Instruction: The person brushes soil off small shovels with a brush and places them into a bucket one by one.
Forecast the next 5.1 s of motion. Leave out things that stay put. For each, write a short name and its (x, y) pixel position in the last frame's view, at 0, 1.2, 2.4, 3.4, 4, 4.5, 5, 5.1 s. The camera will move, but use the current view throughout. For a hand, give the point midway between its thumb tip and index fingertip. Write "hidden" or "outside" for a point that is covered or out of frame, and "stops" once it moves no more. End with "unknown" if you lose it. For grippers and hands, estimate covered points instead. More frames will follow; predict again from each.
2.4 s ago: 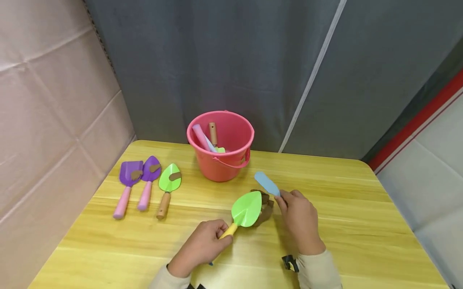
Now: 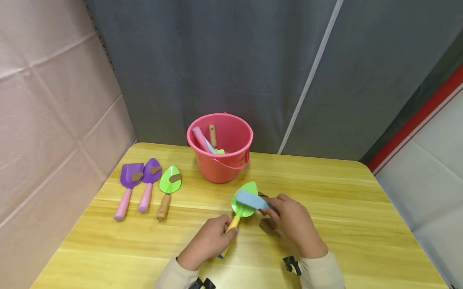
light blue brush: (258, 203) (268, 191) (268, 190) (264, 194) (255, 201) (251, 206) (250, 206) (256, 198)
left hand: (235, 233) (234, 223) (237, 233) stops
right hand: (268, 208) (274, 201) (274, 201) (272, 203) (265, 206) stops

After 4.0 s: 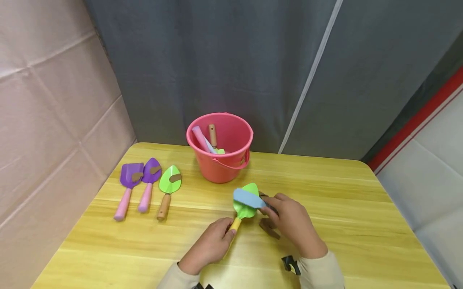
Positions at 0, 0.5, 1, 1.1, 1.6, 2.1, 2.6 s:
light blue brush: (255, 201) (251, 206) (250, 206) (256, 198) (260, 196) (265, 194) (277, 189)
green shovel with yellow handle: (239, 217) (239, 217) (239, 218) (239, 218) (239, 216) (239, 215) (218, 159)
left hand: (237, 232) (236, 233) (237, 233) (237, 233) (236, 231) (236, 231) (216, 181)
right hand: (265, 206) (264, 208) (262, 209) (265, 208) (268, 208) (272, 204) (284, 201)

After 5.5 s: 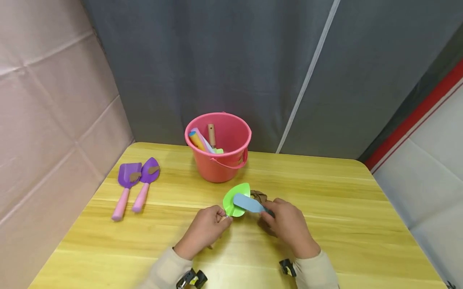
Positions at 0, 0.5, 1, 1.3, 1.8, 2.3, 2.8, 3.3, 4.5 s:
light blue brush: (254, 206) (259, 197) (264, 191) (256, 200) (258, 203) (255, 205) (256, 209) (256, 209) (255, 203)
green shovel with wooden handle: (229, 212) (227, 213) (230, 216) (233, 219) (235, 219) (233, 220) stops
left hand: (228, 221) (227, 224) (229, 226) (232, 229) (235, 229) (234, 228) (233, 229) stops
right hand: (261, 214) (267, 206) (270, 203) (266, 208) stops

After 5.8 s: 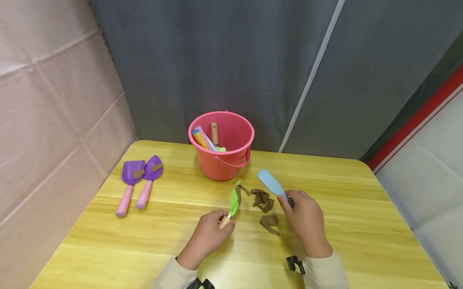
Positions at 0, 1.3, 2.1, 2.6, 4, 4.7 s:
light blue brush: (275, 187) (257, 197) (254, 199) (257, 198) (267, 189) (261, 189)
green shovel with wooden handle: (231, 213) (237, 219) (236, 215) (238, 218) (239, 211) (241, 205)
left hand: (233, 223) (240, 229) (238, 227) (239, 228) (240, 221) (242, 215)
right hand: (282, 199) (265, 209) (264, 208) (265, 206) (270, 202) (268, 199)

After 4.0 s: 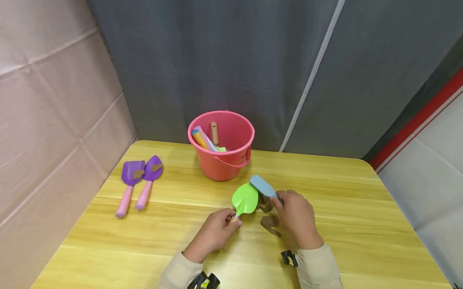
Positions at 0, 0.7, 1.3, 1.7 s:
light blue brush: (267, 189) (262, 190) (256, 195) hidden
green shovel with wooden handle: (239, 212) (241, 206) (245, 204) hidden
left hand: (240, 222) (242, 216) (245, 213) unknown

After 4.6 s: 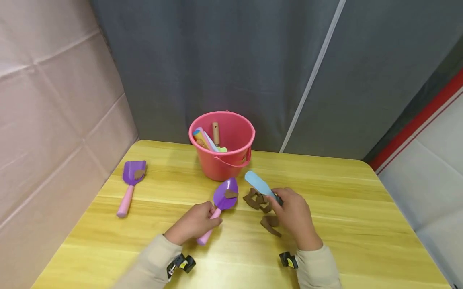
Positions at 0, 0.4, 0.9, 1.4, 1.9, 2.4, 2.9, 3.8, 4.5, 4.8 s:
light blue brush: (263, 187) (254, 194) (256, 196) (259, 195) (262, 193) (265, 191) (267, 187) (264, 189) (270, 186) (257, 199)
pointed purple shovel with pink handle: (219, 209) (236, 203) (236, 207) (235, 208) (234, 209) (236, 210) (236, 210) (240, 218) (234, 212) (236, 212)
left hand: (218, 221) (236, 215) (235, 219) (234, 220) (234, 222) (235, 223) (234, 223) (236, 230) (233, 225) (235, 225)
right hand: (269, 198) (262, 202) (266, 201) (266, 203) (270, 202) (272, 200) (273, 198) (271, 198) (276, 198) (266, 208)

